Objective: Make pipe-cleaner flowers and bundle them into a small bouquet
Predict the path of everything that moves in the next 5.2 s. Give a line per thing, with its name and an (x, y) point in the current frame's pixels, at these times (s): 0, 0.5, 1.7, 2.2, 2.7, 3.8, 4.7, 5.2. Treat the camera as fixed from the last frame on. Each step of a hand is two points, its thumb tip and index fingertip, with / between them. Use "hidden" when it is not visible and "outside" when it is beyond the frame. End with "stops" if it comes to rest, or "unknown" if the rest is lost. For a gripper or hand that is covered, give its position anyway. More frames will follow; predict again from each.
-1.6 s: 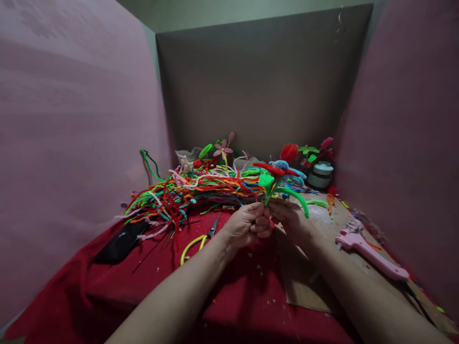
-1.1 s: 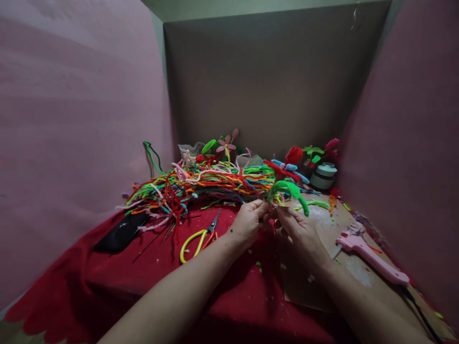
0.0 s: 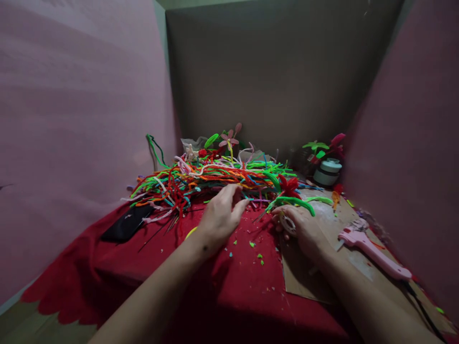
yellow and orange handled scissors: (191, 233) (208, 231) (265, 236) (246, 243) (214, 223) (207, 224) stops
yellow and white wire spool: (288, 224) (289, 225) (289, 223) (290, 223) (291, 223) (296, 228) (290, 247) (294, 244)
left hand: (246, 203)/(243, 197) (203, 242)/(207, 233) (273, 253)/(269, 249) (255, 252)/(250, 256) (213, 224)/(209, 225) (286, 218)/(291, 220) (292, 239)/(291, 246) (290, 242)/(293, 236)
right hand: (282, 209)/(276, 214) (282, 209)/(275, 215) (282, 208)/(277, 219) (285, 211)/(276, 214) (288, 209)/(280, 212) (298, 204)/(273, 205) unknown

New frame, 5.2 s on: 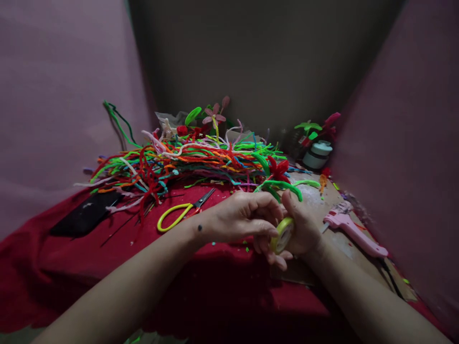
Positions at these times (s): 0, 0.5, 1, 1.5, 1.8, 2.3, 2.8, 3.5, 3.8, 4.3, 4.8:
pipe-cleaner flower bouquet: (275, 178) (275, 178) (275, 178) (273, 179) (273, 179) (280, 178) (284, 173) (284, 173) (282, 171) (278, 171) (276, 162)
yellow and white wire spool: (283, 235) (282, 232) (268, 222) (278, 213) (271, 227) (282, 236) stops
left hand: (278, 232)/(282, 225) (278, 220)/(275, 223) (264, 203)/(260, 212) (252, 201)/(247, 210) (254, 196)/(244, 193) (257, 199)/(254, 202) (264, 201)/(263, 206) (270, 203)/(270, 209) (272, 203)/(269, 210) (271, 204)/(264, 214) (261, 199)/(261, 208)
right hand: (283, 191)/(254, 232) (282, 190)/(256, 226) (271, 195)/(251, 189) (284, 209)/(278, 184) (265, 231)/(264, 218) (267, 208)/(263, 200) (267, 195)/(265, 198) (273, 200)/(267, 196) (272, 200)/(268, 195) (276, 207)/(264, 197) (273, 211)/(271, 185)

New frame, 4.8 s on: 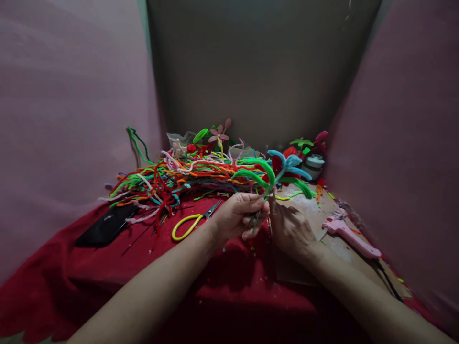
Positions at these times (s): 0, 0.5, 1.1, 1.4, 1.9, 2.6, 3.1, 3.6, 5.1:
pipe-cleaner flower bouquet: (277, 175) (288, 176) (282, 174) (280, 175) (268, 181) (263, 182) (270, 181) (265, 185) (284, 186)
left hand: (267, 204)/(267, 212) (272, 212)/(271, 224) (275, 212)/(273, 213) (268, 197)/(263, 195) (267, 197)/(267, 202) (265, 204)/(263, 199) (271, 204)/(267, 200) (267, 193)/(261, 197) (265, 197)/(264, 195)
right hand: (277, 218)/(273, 194) (271, 204)/(270, 203) (269, 200)/(264, 199) (272, 198)/(269, 205) (265, 205)/(263, 210) (265, 203)/(260, 199) (273, 201)/(271, 216) (270, 203)/(274, 219) (278, 200)/(270, 206)

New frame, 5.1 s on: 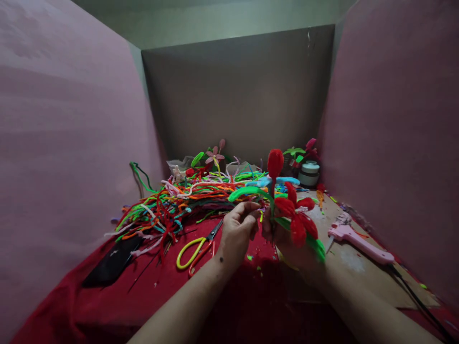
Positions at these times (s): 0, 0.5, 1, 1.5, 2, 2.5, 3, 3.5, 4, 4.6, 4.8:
pipe-cleaner flower bouquet: (278, 199) (261, 202) (267, 201) (270, 200) (260, 196) (267, 189) (271, 188) (267, 192) (265, 192) (265, 192) (276, 186)
left hand: (261, 212)/(261, 211) (260, 208)/(257, 217) (262, 207)/(261, 219) (261, 208)/(265, 214) (256, 204)/(253, 210) (258, 216)/(256, 210) (272, 203)/(275, 211) (274, 208)/(274, 216) (271, 206)/(273, 211) (272, 218)/(276, 209) (281, 225)/(280, 215)
right hand: (273, 214)/(268, 221) (270, 224)/(266, 231) (277, 225)/(272, 229) (278, 223)/(273, 229) (270, 223)/(271, 224) (270, 210)/(275, 216) (272, 213)/(268, 218) (275, 215)/(271, 223) (271, 215)/(265, 219) (274, 213)/(268, 206) (281, 209)/(277, 207)

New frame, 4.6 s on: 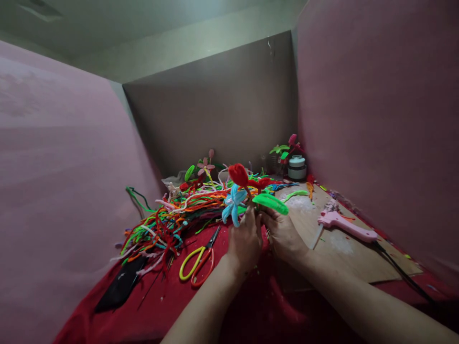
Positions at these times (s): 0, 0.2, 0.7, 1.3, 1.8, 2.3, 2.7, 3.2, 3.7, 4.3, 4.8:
pipe-cleaner flower bouquet: (248, 196) (256, 189) (262, 187) (262, 189) (265, 191) (267, 194) (268, 194) (262, 191) (260, 191) (270, 189) (267, 190)
left hand: (257, 218)/(261, 210) (266, 223)/(265, 214) (274, 223)/(269, 232) (270, 222)/(265, 226) (265, 225)/(267, 227) (263, 226)/(267, 225) (263, 227)/(266, 221) (264, 225)/(262, 232) (263, 224)/(262, 228) (263, 226)/(265, 230) (265, 225)/(266, 234)
right hand: (257, 214)/(253, 208) (263, 209)/(260, 208) (264, 207)/(262, 205) (264, 207)/(260, 207) (260, 209)/(256, 209) (258, 214)/(254, 212) (255, 217)/(254, 213) (261, 210)/(253, 209) (266, 205)/(255, 210) (260, 211)/(257, 209) (258, 213)/(256, 212)

